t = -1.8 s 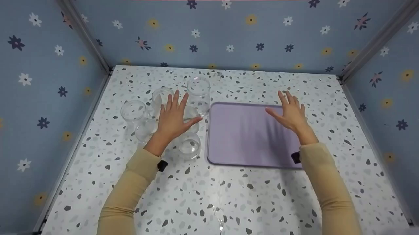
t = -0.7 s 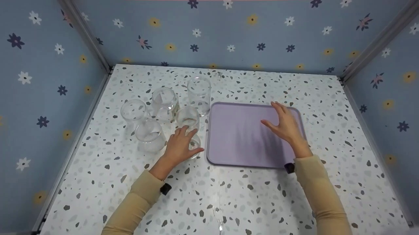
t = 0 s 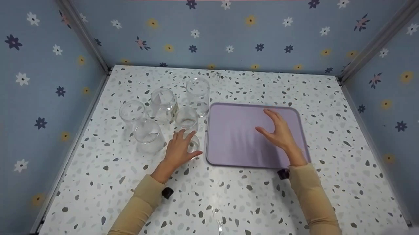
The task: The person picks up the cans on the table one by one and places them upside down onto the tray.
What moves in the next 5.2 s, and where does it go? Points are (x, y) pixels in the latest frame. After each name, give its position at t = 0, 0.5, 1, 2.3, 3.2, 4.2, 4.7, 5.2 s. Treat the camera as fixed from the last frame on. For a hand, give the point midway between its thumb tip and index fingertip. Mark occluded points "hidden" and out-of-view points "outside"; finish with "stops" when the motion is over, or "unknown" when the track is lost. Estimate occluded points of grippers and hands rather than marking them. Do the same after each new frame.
short clear plastic can: (188, 146) (188, 144) (195, 142) (218, 129) (226, 129) (231, 129) (234, 128) (245, 121)
left hand: (194, 139) (191, 138) (193, 134) (207, 119) (214, 120) (218, 119) (212, 119) (205, 117)
right hand: (256, 116) (254, 120) (248, 124) (237, 123) (233, 121) (233, 121) (234, 118) (241, 113)

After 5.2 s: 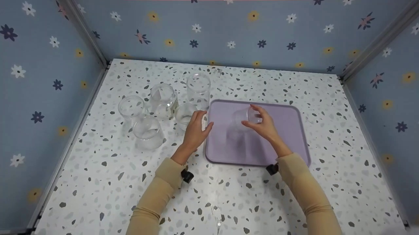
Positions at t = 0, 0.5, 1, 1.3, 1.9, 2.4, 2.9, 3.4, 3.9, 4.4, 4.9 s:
short clear plastic can: (246, 119) (258, 112) (265, 112) (270, 112) (279, 112) (285, 113) (287, 115) stops
medium clear plastic can: (186, 117) (186, 117) (186, 117) (186, 117) (186, 117) (186, 117) (188, 118) (189, 119) (193, 119) (198, 115) (205, 113)
left hand: (206, 114) (199, 109) (194, 107) (191, 106) (190, 107) (189, 109) (188, 110) (189, 110) (189, 108) (193, 107) (197, 106)
right hand: (242, 110) (253, 104) (260, 103) (264, 103) (274, 101) (279, 102) (280, 104) (280, 105) (280, 104) (277, 103) (267, 101)

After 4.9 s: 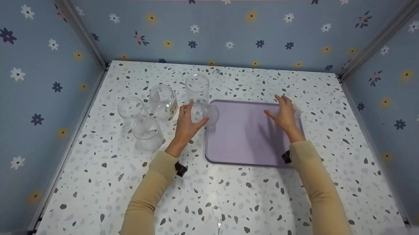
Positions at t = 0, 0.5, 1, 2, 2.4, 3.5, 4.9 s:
medium clear plastic can: (204, 114) (212, 111) (217, 112) (226, 119) (229, 121) (233, 121) (250, 115)
left hand: (196, 106) (201, 104) (202, 105) (211, 110) (214, 112) (216, 111) (192, 118)
right hand: (266, 100) (255, 101) (246, 104) (237, 111) (236, 113) (236, 112) (244, 108)

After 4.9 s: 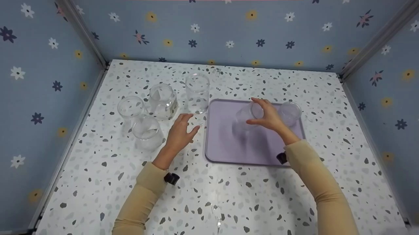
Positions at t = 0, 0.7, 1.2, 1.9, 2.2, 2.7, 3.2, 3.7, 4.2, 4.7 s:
medium clear plastic can: (250, 115) (255, 113) (256, 112) stops
wide clear plastic can: (147, 133) (147, 133) (147, 133) (147, 133) (147, 133) (148, 131) (152, 132) (161, 129) (170, 124) (181, 121)
left hand: (192, 117) (170, 114) (156, 113) (150, 116) (150, 119) (149, 119) (149, 120) (156, 116) (162, 113) (171, 112)
right hand: (244, 107) (249, 104) (249, 102) (247, 101) (246, 100) (246, 101) (246, 101) (247, 99) (244, 97) (238, 98)

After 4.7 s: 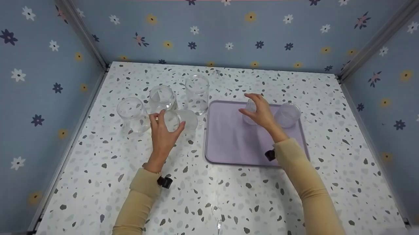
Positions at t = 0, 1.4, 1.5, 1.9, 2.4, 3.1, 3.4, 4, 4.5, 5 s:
wide clear plastic can: (181, 122) (209, 121) (211, 122) (216, 123) (220, 123) (221, 123) (221, 121) (224, 114) (225, 111) (226, 109)
left hand: (171, 113) (192, 113) (193, 114) (197, 114) (201, 114) (202, 113) (200, 111) (197, 98) (199, 88) (197, 79)
right hand: (237, 99) (227, 111) (227, 111) (225, 114) (226, 115) (225, 113) (226, 111) (224, 104) (221, 101) (219, 98)

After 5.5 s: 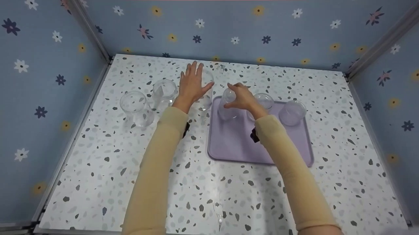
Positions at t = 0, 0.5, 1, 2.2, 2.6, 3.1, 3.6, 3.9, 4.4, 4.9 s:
tall clear plastic can: (202, 89) (202, 89) (202, 89) (200, 96) (201, 103) (207, 108) (213, 112) (218, 113) (221, 112) (225, 113)
left hand: (203, 70) (204, 72) (205, 73) (201, 80) (202, 84) (204, 87) (204, 90) (202, 92) (199, 94) (200, 98)
right hand: (221, 92) (217, 93) (215, 94) (217, 95) (217, 94) (221, 96) (229, 100) (234, 104) (239, 106) (243, 108)

